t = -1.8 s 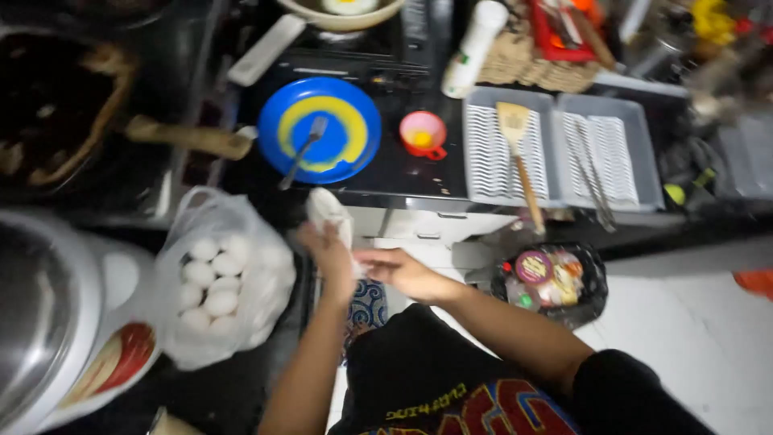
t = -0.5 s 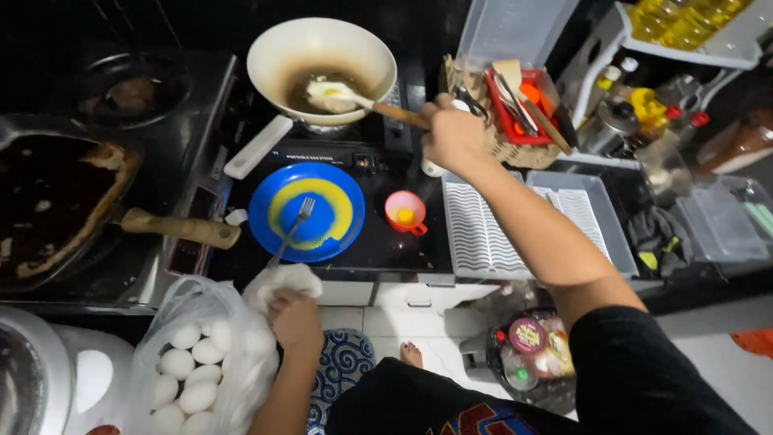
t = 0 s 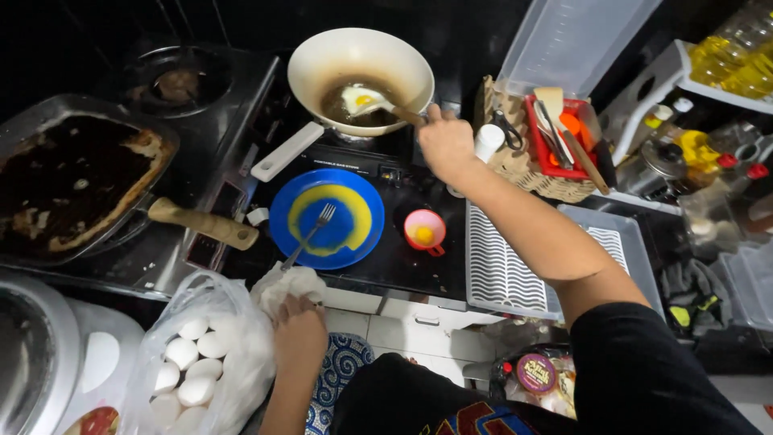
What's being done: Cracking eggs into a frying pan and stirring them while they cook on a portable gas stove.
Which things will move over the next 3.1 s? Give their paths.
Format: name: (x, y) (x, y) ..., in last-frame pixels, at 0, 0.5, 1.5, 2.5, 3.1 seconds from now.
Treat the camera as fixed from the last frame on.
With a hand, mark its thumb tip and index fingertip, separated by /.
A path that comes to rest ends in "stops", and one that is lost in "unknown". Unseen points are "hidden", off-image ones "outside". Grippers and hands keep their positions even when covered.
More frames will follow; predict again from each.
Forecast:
wooden-handled spatula: (396, 111) (414, 91) (410, 99) (397, 110) (403, 99)
left hand: (319, 309)/(301, 297) (333, 322)/(325, 301) (324, 332)/(317, 310) (323, 343)/(314, 322) (329, 340)/(322, 322)
right hand: (429, 133)/(422, 125) (460, 126)/(453, 112) (451, 123)/(441, 112) (438, 136)/(432, 132) (435, 122)/(398, 94)

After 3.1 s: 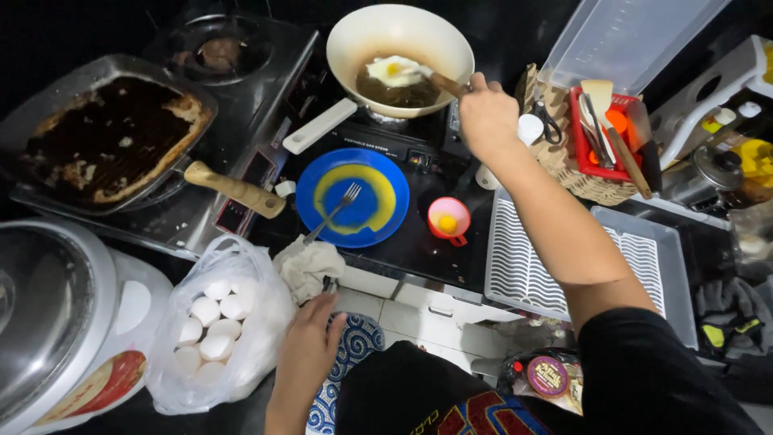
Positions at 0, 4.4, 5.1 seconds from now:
wooden-handled spatula: (440, 80) (427, 98) (427, 98)
left hand: (342, 314)/(337, 296) (352, 339)/(352, 322) (449, 244)/(436, 249)
right hand: (470, 106)/(435, 74) (509, 144)/(510, 139) (532, 235)/(526, 234)

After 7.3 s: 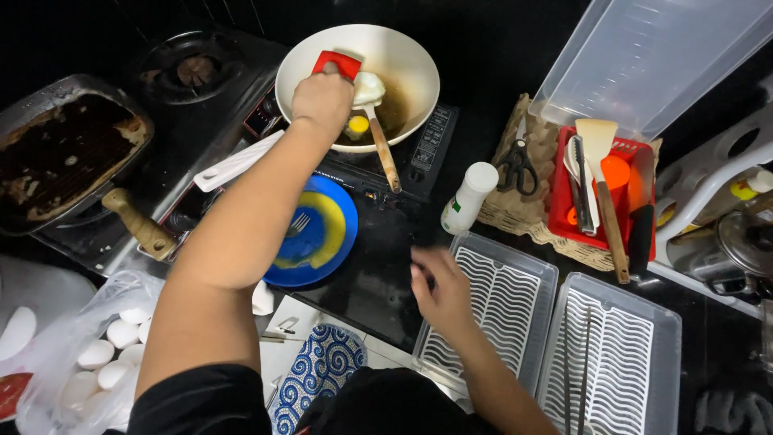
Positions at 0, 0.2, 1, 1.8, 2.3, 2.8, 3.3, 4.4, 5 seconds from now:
small red cup: (337, 68) (340, 66) (340, 60) (338, 54) (329, 57) (305, 197) (396, 269) (379, 277) (375, 274)
left hand: (332, 94)/(338, 93) (335, 93)/(339, 91) (337, 94)/(342, 86) (332, 93)/(335, 90) (327, 92)/(330, 88) (303, 215)/(315, 217) (386, 270)/(378, 261) (365, 276)/(366, 277) (357, 275)/(357, 276)
right hand: (413, 268)/(410, 250) (388, 208)/(389, 175) (386, 179)/(384, 159) (398, 195)/(404, 172) (390, 231)/(384, 221) (347, 235)/(337, 221) (173, 315)/(165, 324) (423, 251)/(440, 236) (424, 254)/(434, 238)

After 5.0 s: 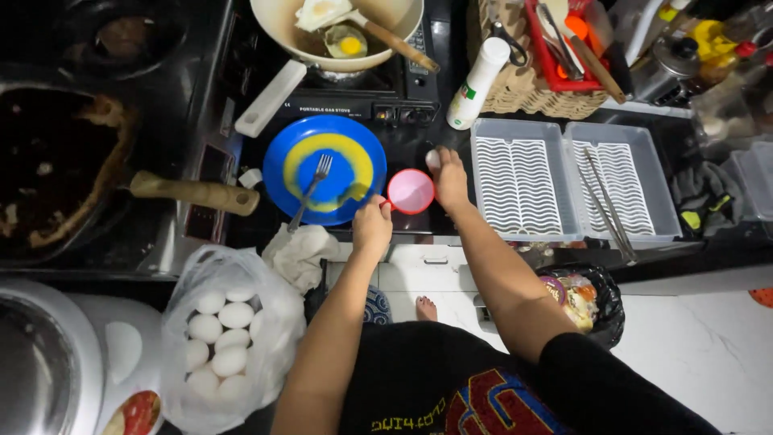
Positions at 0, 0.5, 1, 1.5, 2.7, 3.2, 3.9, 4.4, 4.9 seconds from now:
white egg: (434, 158) (434, 162) (434, 143) (416, 165) (409, 165) stops
left hand: (387, 204)/(386, 207) (386, 203)/(384, 206) (395, 183)/(391, 164) (416, 179)/(412, 150) (405, 175)/(406, 152) (412, 177)/(410, 154) (411, 176)/(406, 154) (405, 174)/(406, 152) (403, 176)/(405, 154)
right hand: (432, 167)/(437, 149) (433, 168)/(438, 148) (435, 132)/(438, 131) (423, 174)/(420, 148) (410, 173)/(409, 153) stops

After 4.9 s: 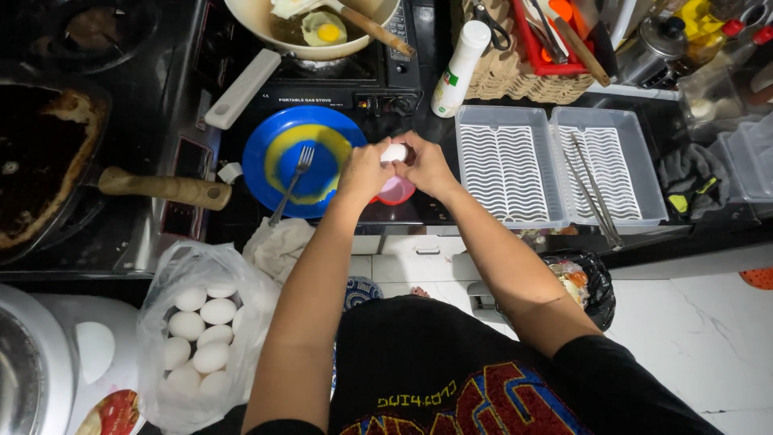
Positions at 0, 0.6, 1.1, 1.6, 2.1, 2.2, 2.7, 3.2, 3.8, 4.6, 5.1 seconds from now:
left hand: (388, 164)/(390, 141) (386, 166)/(391, 143) (384, 169)/(391, 146) (382, 166)/(390, 143) (379, 176)/(393, 152) (381, 177)/(395, 153) (392, 165)/(401, 158) (393, 167)/(400, 160) (385, 160)/(376, 143) (319, 233)/(313, 219) (307, 260)/(302, 251)
right hand: (393, 162)/(391, 143) (397, 166)/(391, 148) (398, 168)/(392, 149) (399, 167)/(393, 146) (407, 169)/(395, 151) (407, 169)/(397, 155) (418, 159)/(413, 148) (419, 169)/(417, 156) (388, 171)/(395, 124) (544, 285)/(550, 280) (398, 194)/(395, 183)

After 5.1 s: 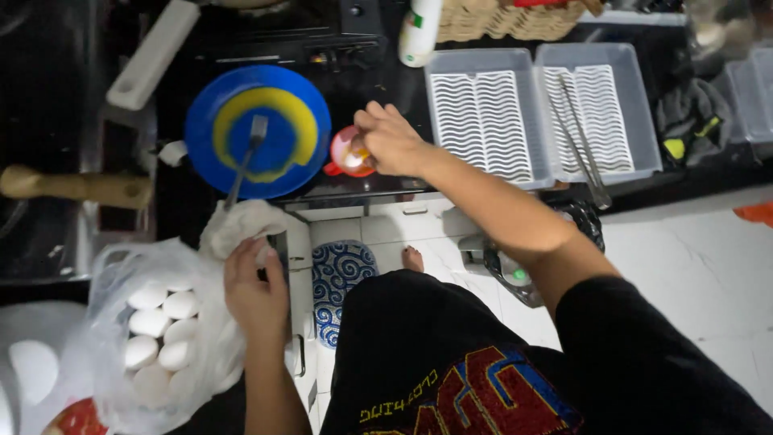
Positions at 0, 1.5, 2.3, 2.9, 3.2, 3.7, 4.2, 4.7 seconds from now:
white cloth rag: (242, 227) (242, 227) (237, 225) (240, 223) (234, 215) (217, 219) (229, 228) (222, 236)
piece of eggshell: (353, 160) (350, 158) (352, 126) (367, 99) (455, 135) hidden hidden hidden
left hand: (269, 247)/(263, 239) (283, 258)/(276, 247) (261, 231)/(245, 220) (272, 224)/(256, 227) (268, 230)/(242, 217) (260, 241)/(231, 226) (270, 248)/(253, 239) (248, 260)/(230, 240)
right hand: (368, 162)/(364, 150) (359, 165)/(349, 154) (363, 138)/(357, 118) (375, 98)/(374, 107) (453, 155)/(447, 140) (591, 245)/(598, 242) (414, 261)/(409, 247) (250, 263)/(242, 250)

